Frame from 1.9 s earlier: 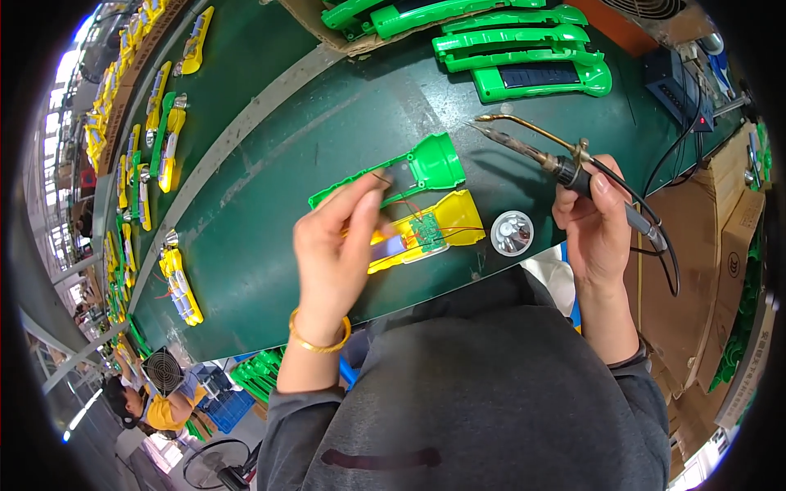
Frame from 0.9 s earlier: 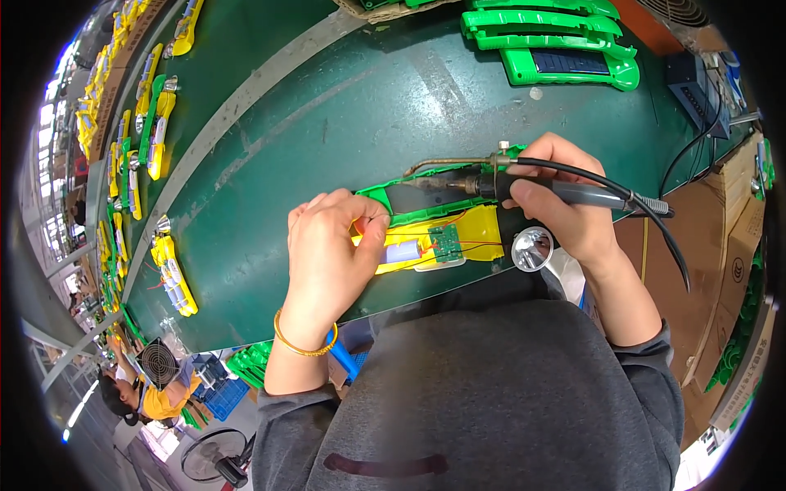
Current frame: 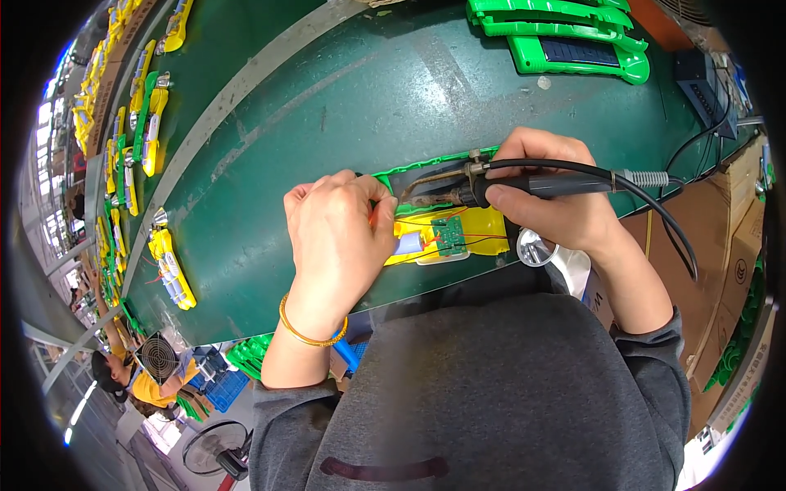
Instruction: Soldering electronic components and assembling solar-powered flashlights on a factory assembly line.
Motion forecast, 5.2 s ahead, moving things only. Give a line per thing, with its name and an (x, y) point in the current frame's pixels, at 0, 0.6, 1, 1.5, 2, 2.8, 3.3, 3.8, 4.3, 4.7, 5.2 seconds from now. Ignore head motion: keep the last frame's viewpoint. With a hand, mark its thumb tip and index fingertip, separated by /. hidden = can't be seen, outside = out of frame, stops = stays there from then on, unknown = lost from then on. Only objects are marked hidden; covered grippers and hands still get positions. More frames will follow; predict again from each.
soldering iron with solder feed tube: (501, 189) (527, 171) (558, 166) (564, 144) (559, 147) (630, 151) (622, 159) (617, 138) (629, 126) (669, 130) (667, 146)
green flashlight shell with solar panel: (440, 179) (440, 179) (440, 179) (469, 164) (452, 168) (188, 40) stops
left hand: (382, 202)/(378, 204) (389, 198)/(382, 203) (388, 196)/(381, 186) (465, 221)/(459, 209) (492, 189)/(491, 184) (498, 176)/(488, 180) (500, 162)/(488, 169) (503, 161)/(495, 163) (509, 158)/(501, 160) (521, 152)/(512, 157) (525, 149)/(516, 156)
right hand: (491, 197)/(504, 184) (523, 176)/(533, 166) (574, 165)/(571, 155) (585, 141)/(571, 137) (581, 143)/(573, 144) (652, 151)/(638, 142) (628, 163)/(630, 151) (611, 145)/(618, 136) (627, 132)/(634, 123) (690, 122)/(672, 121) (687, 142)/(670, 147)

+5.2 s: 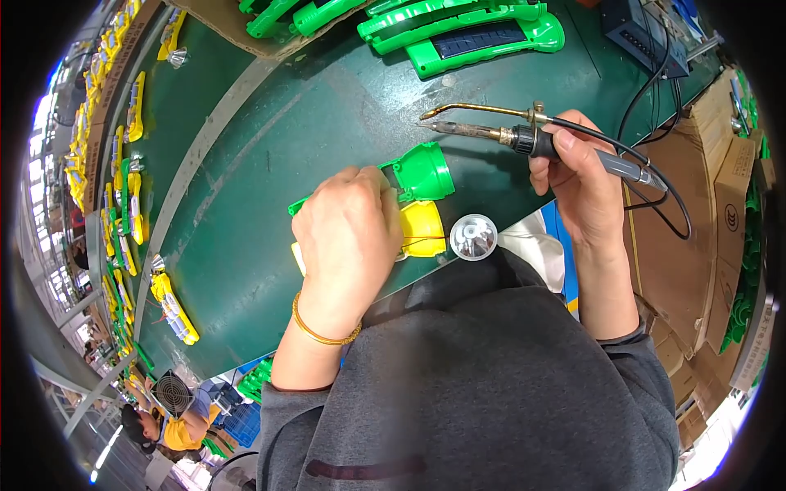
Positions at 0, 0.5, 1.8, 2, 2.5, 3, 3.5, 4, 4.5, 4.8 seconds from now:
soldering iron with solder feed tube: (537, 141) (529, 136) (558, 107) (529, 105) (536, 130) (546, 136) (431, 173) (425, 151) (502, 186) (520, 227)
yellow flashlight body with reflector: (177, 308) (177, 308) (177, 308) (179, 293) (281, 201) (323, 173) (383, 207) (416, 196) stops
yellow flashlight body with reflector: (168, 313) (168, 313) (168, 313) (169, 299) (248, 180) (267, 131) stops
left hand: (379, 192)/(372, 200) (331, 184)/(320, 162) (152, 215)/(157, 221) (196, 297)/(165, 304) (307, 212)/(241, 170) (319, 202)/(303, 175) (351, 270)/(322, 248) (408, 204)/(405, 195) (403, 216)/(403, 206) (401, 216)/(398, 210)
right hand: (560, 128)/(548, 139) (552, 124)/(535, 129) (587, 114)/(570, 103) (554, 102)/(535, 98) (561, 128)/(540, 111) (570, 133)/(555, 129) (451, 176)/(443, 163) (450, 150)/(441, 144) (527, 197)/(518, 181) (521, 235)/(530, 219)

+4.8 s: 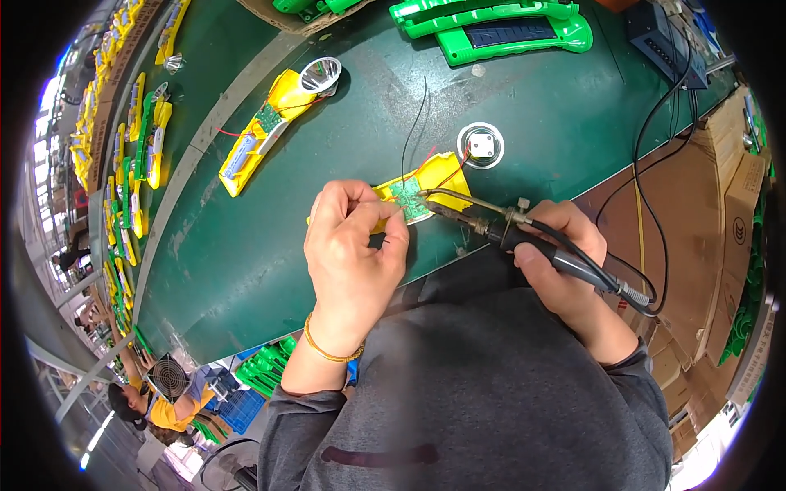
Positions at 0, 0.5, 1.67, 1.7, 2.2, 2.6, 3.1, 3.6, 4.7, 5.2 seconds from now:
soldering iron with solder feed tube: (516, 239) (512, 241) (454, 164) (470, 169) (528, 219) (518, 223) (575, 200) (632, 178) (586, 106) (423, 62)
green flashlight shell with solar panel: (513, 37) (513, 37) (513, 37) (513, 37) (513, 37) (513, 37) (513, 37) (524, 34) (357, 137) (376, 130)
left hand: (391, 222)/(388, 215) (390, 219)/(385, 218) (388, 226)/(392, 217) (387, 224)/(391, 216) (394, 215)/(395, 208) (392, 220)/(392, 215) (395, 218)/(386, 217) (483, 44)/(479, 24) (425, 145)/(421, 140) (341, 168)/(335, 161)
right hand: (516, 248)/(528, 231) (510, 253)/(524, 233) (478, 163)/(460, 148) (492, 168)/(472, 151) (538, 228)/(551, 207) (523, 236)/(534, 214) (600, 204)/(587, 186) (654, 186)/(635, 180) (617, 116)/(596, 104) (446, 47)/(434, 54)

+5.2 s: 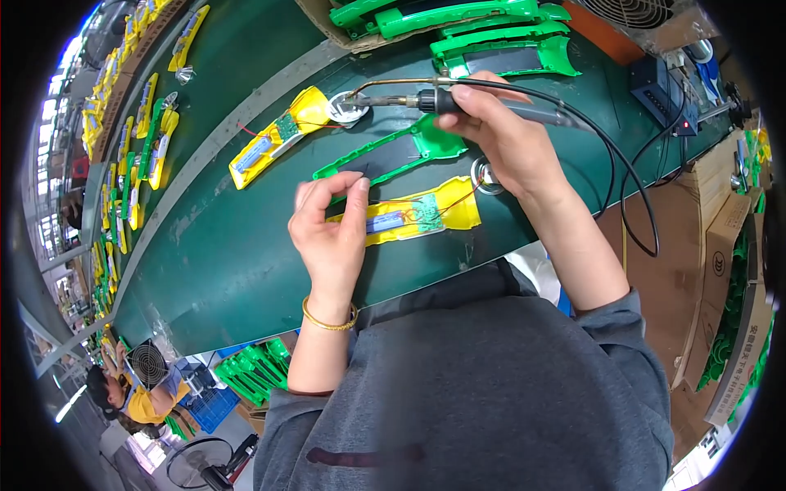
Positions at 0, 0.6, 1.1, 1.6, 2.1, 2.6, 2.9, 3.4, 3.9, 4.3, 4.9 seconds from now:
soldering iron with solder feed tube: (450, 102) (490, 186) (477, 192) (476, 187) (491, 187) (484, 183) (501, 175) (526, 163) (525, 166) (527, 146) (532, 139)
green flashlight shell with solar panel: (391, 156) (433, 181) stops
left hand: (360, 186)/(356, 179) (368, 220)/(371, 221) (374, 205)/(372, 212) (373, 200)/(370, 209) (372, 199)/(372, 206) (377, 194)/(377, 201) (375, 193)/(377, 201) (375, 186)/(378, 175) (358, 170)/(350, 124) (410, 214)/(417, 199) (443, 187)/(447, 179)
right hand: (471, 92)/(460, 96) (498, 184)/(499, 180) (473, 195)/(478, 185) (472, 192)/(478, 183) (490, 189)/(495, 179) (477, 186)/(484, 176) (499, 177)/(503, 167) (542, 162)/(538, 155) (539, 165)/(537, 158) (542, 139)/(531, 141) (547, 132)/(540, 136)

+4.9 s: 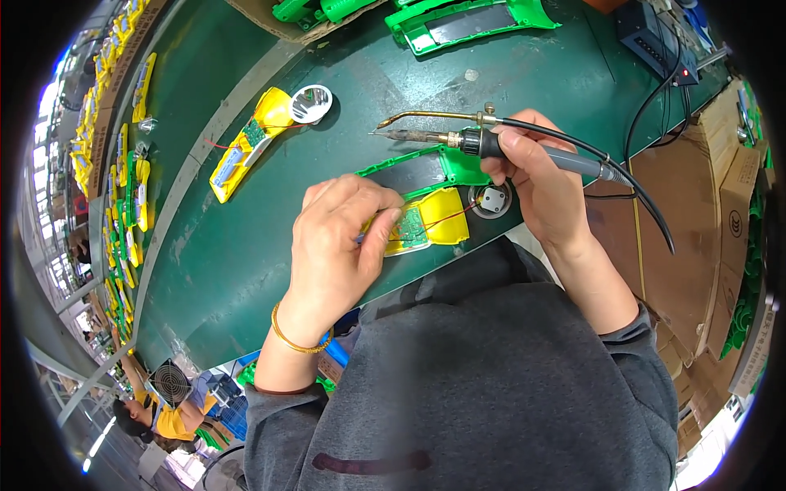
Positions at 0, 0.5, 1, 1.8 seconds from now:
soldering iron with solder feed tube: (489, 144) (487, 138) (482, 132) (485, 124)
left hand: (391, 213)/(393, 205) (379, 220)/(374, 195) (368, 213)/(376, 204) (378, 211)/(371, 200)
right hand: (506, 134)/(499, 138) (506, 126)/(497, 131) (500, 122)/(493, 128) (504, 115)/(496, 122)

